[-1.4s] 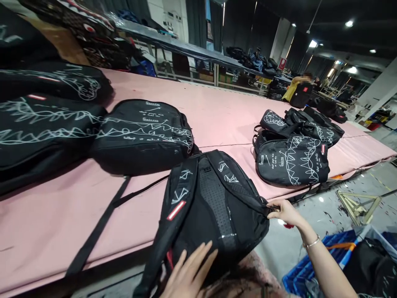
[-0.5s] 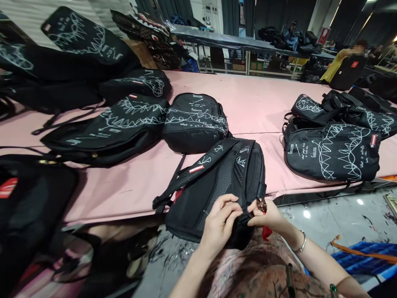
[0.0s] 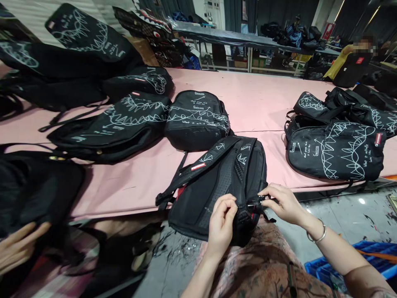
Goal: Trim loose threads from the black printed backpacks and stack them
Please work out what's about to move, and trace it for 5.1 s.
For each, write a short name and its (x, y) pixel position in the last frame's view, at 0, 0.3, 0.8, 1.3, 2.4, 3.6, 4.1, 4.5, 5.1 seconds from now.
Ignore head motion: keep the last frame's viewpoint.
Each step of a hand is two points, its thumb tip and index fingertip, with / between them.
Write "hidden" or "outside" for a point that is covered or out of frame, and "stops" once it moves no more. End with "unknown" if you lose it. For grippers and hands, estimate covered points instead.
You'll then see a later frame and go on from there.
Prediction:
thread snips with red ribbon: (261, 199) (253, 203) (256, 201) (261, 219) (251, 201) (260, 199) (257, 214) (258, 209) (251, 205)
left hand: (233, 206)/(236, 212) (235, 206)/(237, 213) (226, 203)/(231, 209) (235, 196)/(235, 201) (236, 195)/(230, 200) (237, 197)/(238, 201) (244, 212)/(246, 205) (236, 206)/(237, 211) (234, 206)/(234, 211)
right hand: (262, 200)/(259, 199) (256, 204)/(258, 202) (255, 204)/(254, 200) (250, 227)/(251, 214) (255, 201)/(254, 200) (256, 203)/(254, 201) (246, 219)/(250, 222) (248, 213)/(251, 216) (250, 207)/(252, 206)

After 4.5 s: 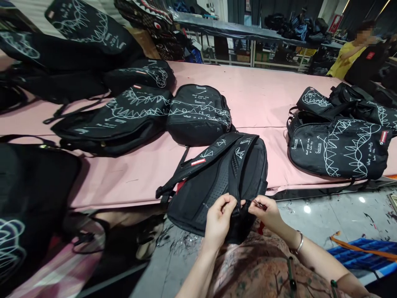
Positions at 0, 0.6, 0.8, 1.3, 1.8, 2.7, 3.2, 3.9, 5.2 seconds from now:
thread snips with red ribbon: (258, 204) (252, 200) (257, 194) (262, 187) (249, 196) (253, 192) (256, 193) (259, 187) (253, 198)
left hand: (237, 201)/(237, 206) (235, 201)/(235, 206) (229, 198)/(229, 202) (231, 198)/(228, 196) (242, 210)/(234, 210) (243, 203)/(243, 201) (236, 200)/(235, 201) (231, 197)/(231, 198) (238, 205)/(239, 205)
right hand: (248, 208)/(251, 211) (251, 203)/(253, 201) (255, 198)/(253, 197) (249, 193)/(255, 198) (242, 204)/(247, 208) (244, 195)/(249, 201) (255, 193)/(256, 194) (251, 195)/(250, 192) (246, 198)/(249, 206)

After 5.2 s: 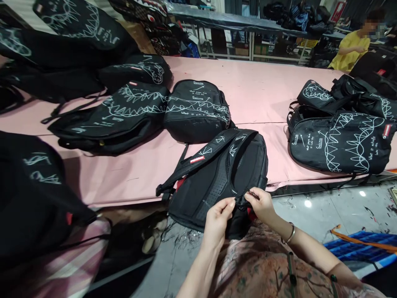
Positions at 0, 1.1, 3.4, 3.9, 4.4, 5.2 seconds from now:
black printed backpack: (219, 181) (218, 180) hidden hidden (219, 200) (220, 196)
thread snips with red ribbon: (253, 195) (255, 195) hidden hidden (283, 223) (268, 232)

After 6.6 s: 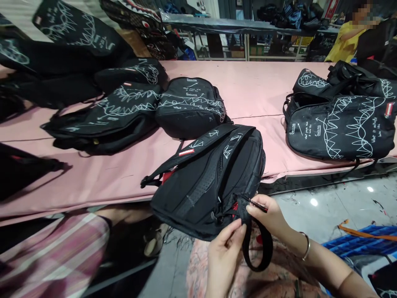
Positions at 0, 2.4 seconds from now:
black printed backpack: (210, 180) (251, 178)
thread snips with red ribbon: (256, 204) (259, 215)
left hand: (243, 227)/(242, 221) (165, 264)/(171, 266)
right hand: (248, 208)/(249, 211) (251, 222)/(253, 215)

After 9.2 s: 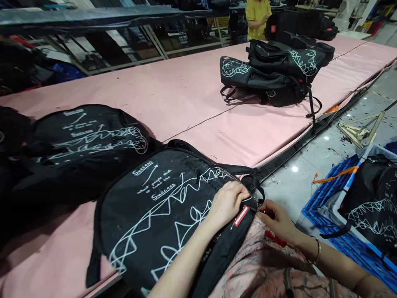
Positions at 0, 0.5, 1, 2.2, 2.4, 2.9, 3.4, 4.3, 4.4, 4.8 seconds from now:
black printed backpack: (174, 217) (173, 220) (169, 228) (171, 231) (172, 228) (173, 227) (173, 225) (169, 227) (171, 225) (171, 224)
thread snips with red ribbon: (263, 211) (255, 230) (250, 233) (260, 202) (262, 201) (257, 198) (254, 199) (261, 189) (260, 191) (257, 193)
left hand: (245, 192)/(246, 197) (225, 231)/(235, 224) (226, 231)/(235, 230) (226, 239)/(231, 238) (241, 259)/(251, 238) (228, 266)/(235, 255) (227, 262)/(234, 251) (226, 219)/(229, 217) (230, 212)/(232, 218) (232, 212)/(235, 219)
right hand: (258, 214)/(261, 217) (258, 236)/(255, 230) (247, 239)/(244, 232) (263, 207)/(258, 201) (263, 203)/(256, 200) (260, 202)/(254, 196) (255, 204)/(250, 203) (258, 196)/(257, 193) (259, 195)/(259, 193) (256, 199)/(257, 197)

